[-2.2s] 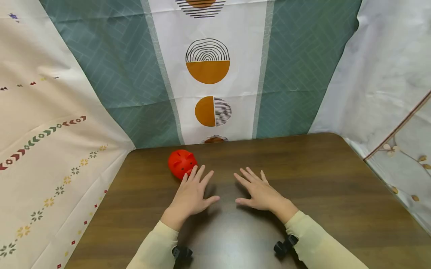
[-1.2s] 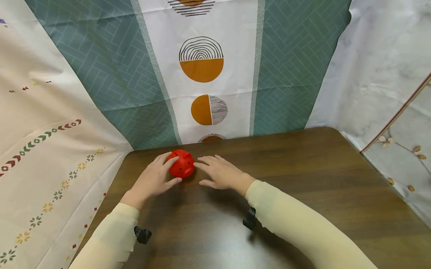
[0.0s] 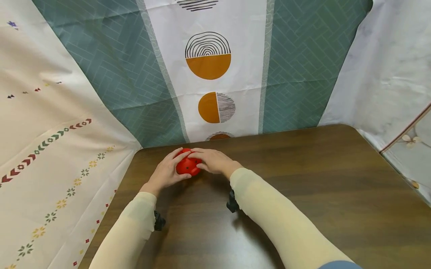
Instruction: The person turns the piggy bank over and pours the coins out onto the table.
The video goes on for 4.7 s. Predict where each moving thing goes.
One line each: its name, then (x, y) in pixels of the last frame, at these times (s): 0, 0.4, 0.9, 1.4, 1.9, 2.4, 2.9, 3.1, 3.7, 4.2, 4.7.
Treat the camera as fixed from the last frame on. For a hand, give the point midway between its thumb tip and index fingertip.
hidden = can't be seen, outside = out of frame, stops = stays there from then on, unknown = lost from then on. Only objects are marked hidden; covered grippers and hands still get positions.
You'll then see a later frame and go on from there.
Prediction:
red piggy bank: (188, 163) (189, 163) (196, 165) (208, 166) (222, 168) (230, 170) (231, 170) (231, 170) (232, 170) (234, 170) (236, 171)
left hand: (187, 165) (189, 165) (197, 167) (208, 169) (224, 172) (231, 173) stops
right hand: (191, 164) (191, 165) (197, 169) (208, 172) (223, 175) (231, 176) (230, 176) (231, 176) (232, 176) (234, 176) (238, 176)

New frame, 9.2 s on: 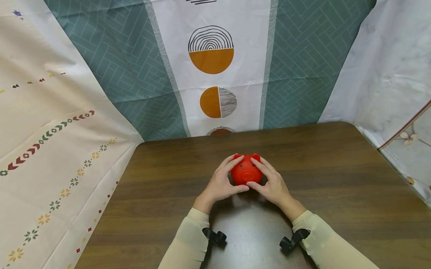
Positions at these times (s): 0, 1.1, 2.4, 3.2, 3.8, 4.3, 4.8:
right hand: (247, 172) (248, 170) (248, 171) (249, 171) (251, 169) (254, 168) (256, 166)

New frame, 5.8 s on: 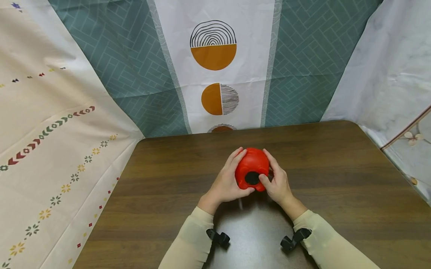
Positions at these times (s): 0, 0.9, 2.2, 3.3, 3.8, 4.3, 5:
round black plug: (252, 178) (251, 169) (250, 166) (252, 168) stops
right hand: (258, 162) (256, 168) (250, 169) stops

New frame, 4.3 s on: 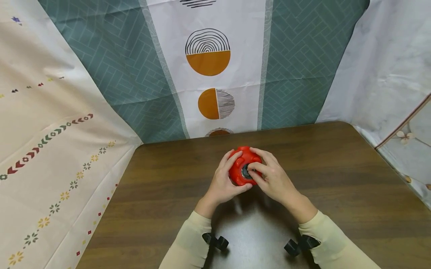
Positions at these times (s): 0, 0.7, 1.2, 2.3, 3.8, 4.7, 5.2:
red piggy bank: (245, 167) (246, 167) (246, 167) (247, 165) (249, 169) (250, 177) (248, 178)
round black plug: (249, 171) (249, 173) (249, 172) (249, 170) (252, 175) (253, 181) (252, 182)
left hand: (246, 168) (247, 170) (247, 169) (247, 168) (250, 171) (250, 178) (249, 179)
right hand: (247, 173) (248, 174) (247, 173) (249, 172) (250, 176) (248, 181) (248, 183)

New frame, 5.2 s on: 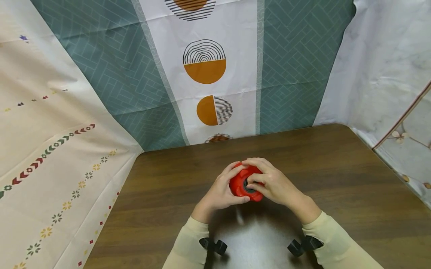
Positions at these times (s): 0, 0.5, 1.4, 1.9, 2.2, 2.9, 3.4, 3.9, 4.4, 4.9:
red piggy bank: (246, 181) (245, 179) (241, 175) (241, 174) (242, 175) (242, 174) (241, 173) (241, 173) (242, 175) (243, 176)
round black plug: (250, 185) (249, 184) (245, 179) (244, 178) (245, 179) (246, 179) (245, 178) (270, 182) (295, 179) (306, 176)
left hand: (248, 182) (246, 181) (242, 176) (242, 175) (243, 176) (243, 176) (242, 175) (241, 175) (242, 177) (244, 178)
right hand: (246, 186) (245, 185) (244, 182) (243, 180) (243, 181) (244, 181) (244, 182) (269, 185) (294, 181) (306, 177)

